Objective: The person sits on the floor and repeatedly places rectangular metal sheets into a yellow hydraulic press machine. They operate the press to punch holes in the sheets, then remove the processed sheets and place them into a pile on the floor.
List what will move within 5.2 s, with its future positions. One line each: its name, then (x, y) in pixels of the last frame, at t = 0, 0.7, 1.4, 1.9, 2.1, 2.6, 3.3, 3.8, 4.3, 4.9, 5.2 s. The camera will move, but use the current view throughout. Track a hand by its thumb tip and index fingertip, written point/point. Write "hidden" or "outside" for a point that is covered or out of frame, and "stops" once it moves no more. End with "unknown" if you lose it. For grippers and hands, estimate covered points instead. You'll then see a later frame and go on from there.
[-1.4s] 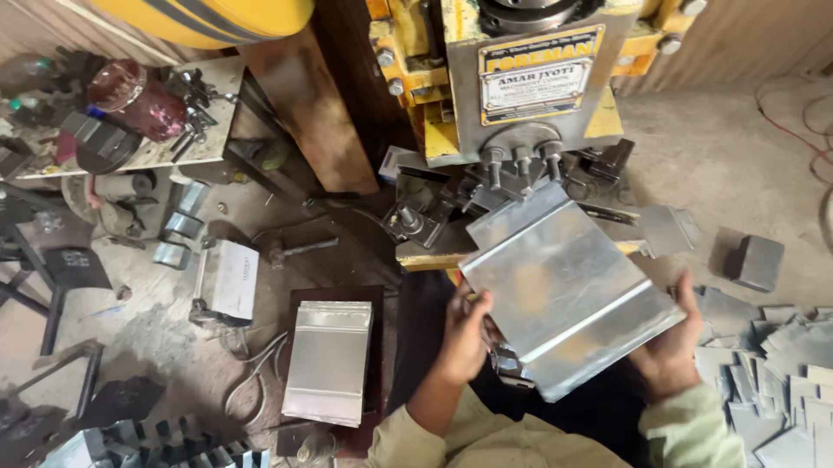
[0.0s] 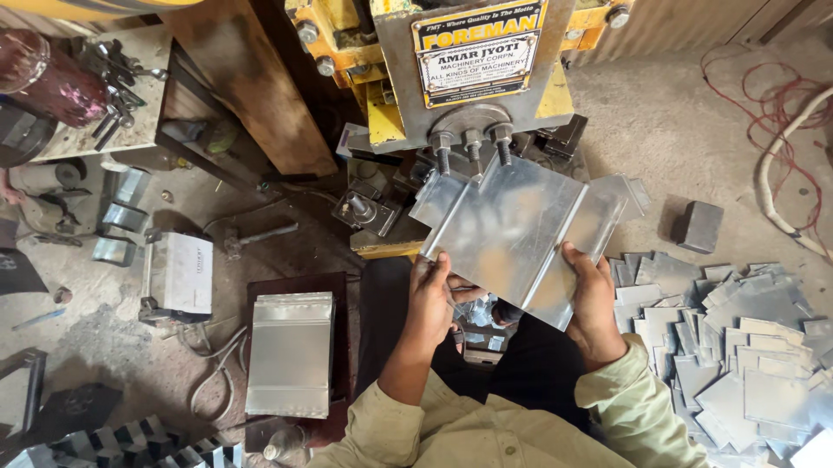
ribbed metal sheet with notched corners: (515, 238) (512, 234) (513, 281) (497, 280) (486, 275) (471, 242) (472, 237) (486, 265) (502, 250) (501, 233) (507, 235)
left hand: (442, 253)/(450, 251) (442, 250)/(451, 244) (394, 267)/(421, 256) (453, 346)/(443, 318) (442, 326)/(434, 304) (445, 285)/(444, 273) (448, 283)/(447, 268) (375, 276)/(422, 256) (446, 272)/(443, 248) (433, 257)/(446, 257) (435, 259)/(446, 259)
right hand: (570, 247)/(559, 239) (570, 245)/(559, 235) (574, 281)/(564, 270) (545, 298)/(539, 279) (540, 270)/(532, 254) (528, 230)/(521, 219) (531, 228)/(525, 216) (544, 252)/(539, 234) (591, 277)/(557, 251) (571, 240)/(560, 235) (574, 243)/(564, 235)

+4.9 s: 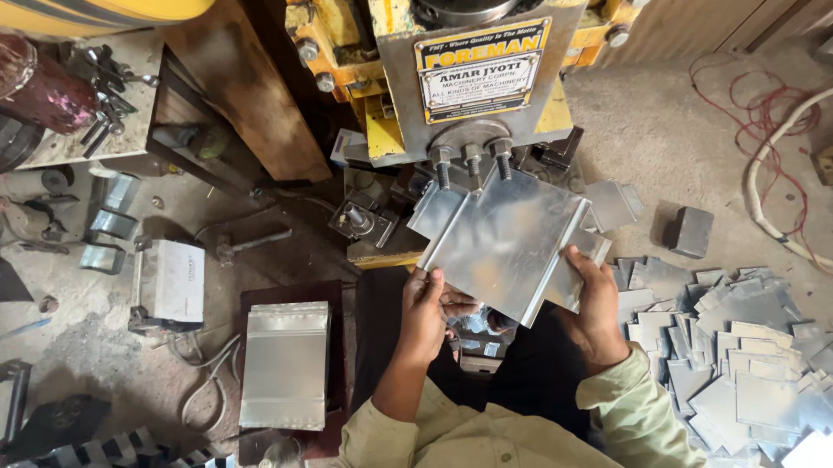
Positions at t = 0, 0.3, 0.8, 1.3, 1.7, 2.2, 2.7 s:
ribbed metal sheet with notched corners: (504, 243) (509, 244) (504, 245) (552, 276) (738, 145) hidden hidden
left hand: (436, 267)/(449, 267) (438, 269)/(449, 269) (433, 268)/(443, 271) (472, 310)/(479, 305) (457, 304)/(461, 296) (374, 298)/(354, 287) (308, 314)/(256, 316)
right hand: (574, 250)/(562, 244) (577, 253)/(566, 245) (572, 251)/(561, 242) (640, 300)/(628, 290) (775, 225)/(729, 202) (665, 265)/(664, 265) (534, 294)/(536, 283)

